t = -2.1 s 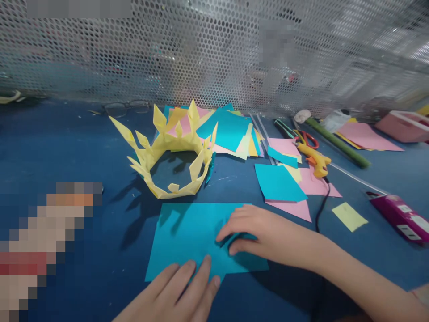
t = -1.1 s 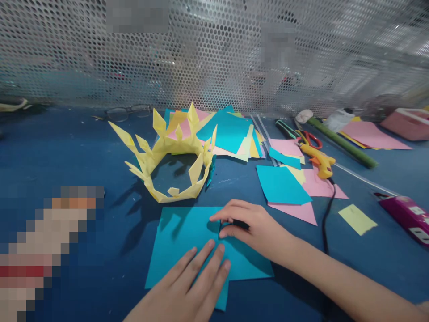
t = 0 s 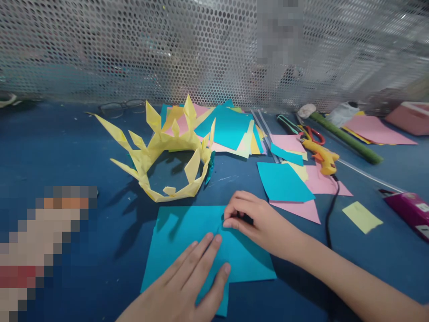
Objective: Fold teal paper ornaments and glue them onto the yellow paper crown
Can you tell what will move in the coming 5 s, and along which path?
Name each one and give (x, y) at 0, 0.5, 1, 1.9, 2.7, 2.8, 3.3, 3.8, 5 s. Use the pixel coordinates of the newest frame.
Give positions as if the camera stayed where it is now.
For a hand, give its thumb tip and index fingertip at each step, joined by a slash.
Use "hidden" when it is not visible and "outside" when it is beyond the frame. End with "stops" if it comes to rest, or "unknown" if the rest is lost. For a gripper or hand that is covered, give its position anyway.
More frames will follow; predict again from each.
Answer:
folded teal paper: (208, 268) (210, 267) (209, 267) (209, 268) (217, 262) (218, 264) (230, 262) (228, 256) (232, 271)
left hand: (210, 293)/(227, 266) (216, 293)/(227, 265) (222, 300)/(229, 265) (214, 304)/(223, 255) (217, 290)/(224, 244) (212, 297)/(220, 247) (199, 274)/(223, 246) (191, 268)/(228, 252) (198, 275)/(235, 259)
right hand: (223, 221)/(228, 225) (218, 221)/(226, 224) (220, 221)/(226, 222) (236, 224)/(228, 222) (234, 257)/(231, 267) (235, 257)/(236, 269) (255, 260)/(255, 269) (254, 267)/(261, 273) (231, 228)/(229, 227)

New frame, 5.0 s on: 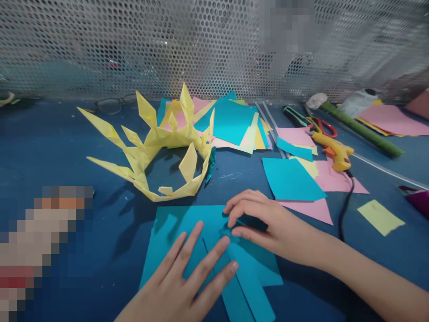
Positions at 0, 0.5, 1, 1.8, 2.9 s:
folded teal paper: (235, 277) (229, 277) (220, 282) (218, 291) (222, 284)
left hand: (199, 280)/(238, 264) (207, 274)/(215, 226) (219, 249)/(209, 268) (215, 258)/(187, 292) (216, 250)/(211, 277)
right hand: (233, 230)/(231, 230) (226, 253)/(225, 232) (225, 259)/(232, 249) (222, 255)/(236, 250) (217, 249)/(237, 265)

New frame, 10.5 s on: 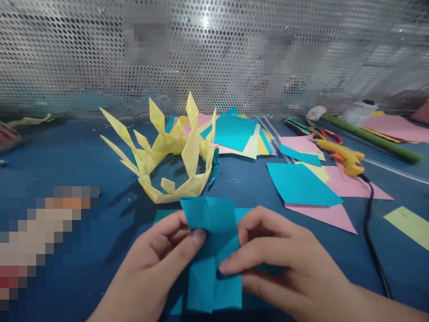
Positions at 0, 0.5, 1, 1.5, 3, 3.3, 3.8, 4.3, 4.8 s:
folded teal paper: (214, 255) (224, 218) (227, 235) (224, 235) (215, 243) (225, 261) (228, 254) (229, 242) (227, 242)
left hand: (214, 227)/(216, 220) (210, 230)/(196, 231) (217, 260)/(202, 254) (219, 259)/(196, 256) (227, 246)/(212, 236) (232, 263)/(222, 251) (222, 254)/(219, 260) (234, 254)/(219, 273) (227, 246)/(209, 296)
right hand: (227, 273)/(218, 276) (236, 234)/(241, 239) (237, 266)/(249, 258) (232, 256)/(262, 262) (225, 257)/(245, 232) (226, 257)/(228, 226) (225, 264)/(220, 241) (225, 251)/(223, 240) (229, 234)/(233, 250)

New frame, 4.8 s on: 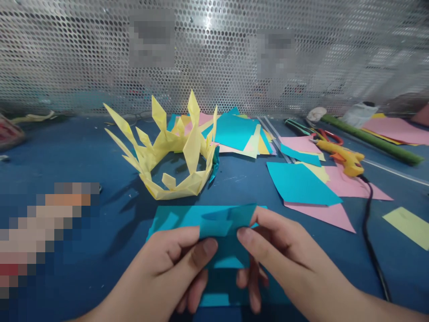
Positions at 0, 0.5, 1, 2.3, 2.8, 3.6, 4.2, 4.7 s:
folded teal paper: (227, 236) (220, 255) (227, 260) (228, 248) (225, 238) (226, 241) (226, 232) (222, 232)
left hand: (226, 240)/(208, 288) (211, 225)/(215, 225) (213, 222)/(201, 197) unknown
right hand: (229, 228)/(233, 244) (257, 270)/(241, 218) (249, 251)/(214, 263) (223, 256)/(228, 281) (220, 259)/(232, 264) (229, 260)/(256, 271) (224, 261)/(250, 244) (227, 240)/(247, 263)

